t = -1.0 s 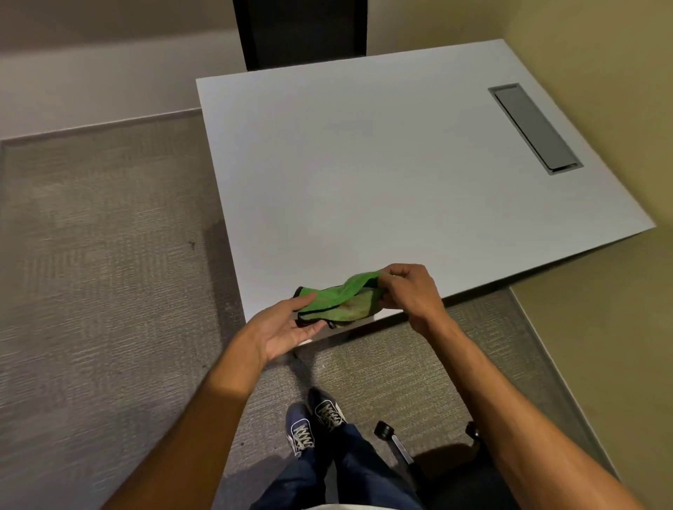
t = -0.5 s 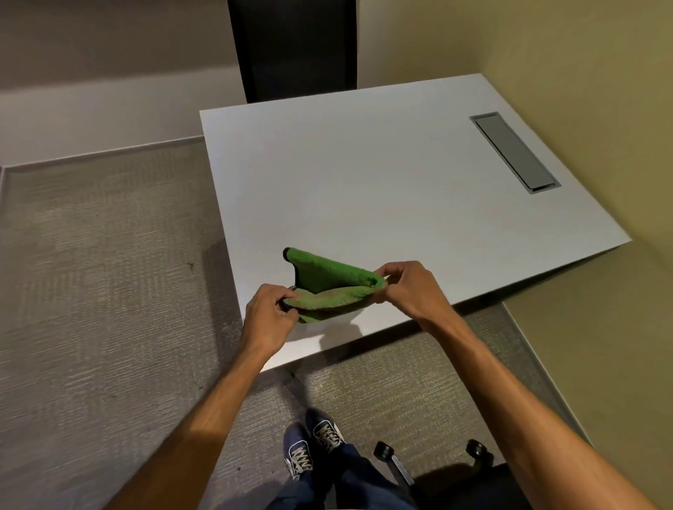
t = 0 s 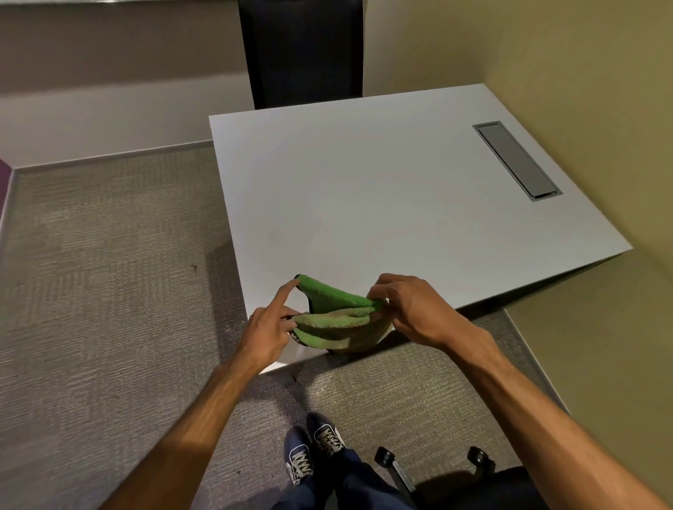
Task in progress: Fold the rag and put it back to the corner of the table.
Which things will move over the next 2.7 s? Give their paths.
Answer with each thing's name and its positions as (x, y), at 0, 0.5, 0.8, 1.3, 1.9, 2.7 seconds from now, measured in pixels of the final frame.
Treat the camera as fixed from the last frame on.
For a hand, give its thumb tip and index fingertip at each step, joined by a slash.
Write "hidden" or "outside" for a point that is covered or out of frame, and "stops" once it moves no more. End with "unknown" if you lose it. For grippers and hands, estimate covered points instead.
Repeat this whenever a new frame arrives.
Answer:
green rag: (336, 318) (336, 315) (343, 309) (395, 287) (518, 241) (621, 205)
left hand: (289, 319)/(300, 282) (282, 313)/(299, 298) (291, 292)/(302, 289) (351, 304)/(366, 289) (482, 242)/(500, 232) (606, 193)/(601, 188)
right hand: (376, 309)/(367, 302) (379, 299)/(371, 293) (394, 293)/(389, 290) (445, 276)/(438, 275) (560, 255)/(550, 235) (672, 207)/(659, 204)

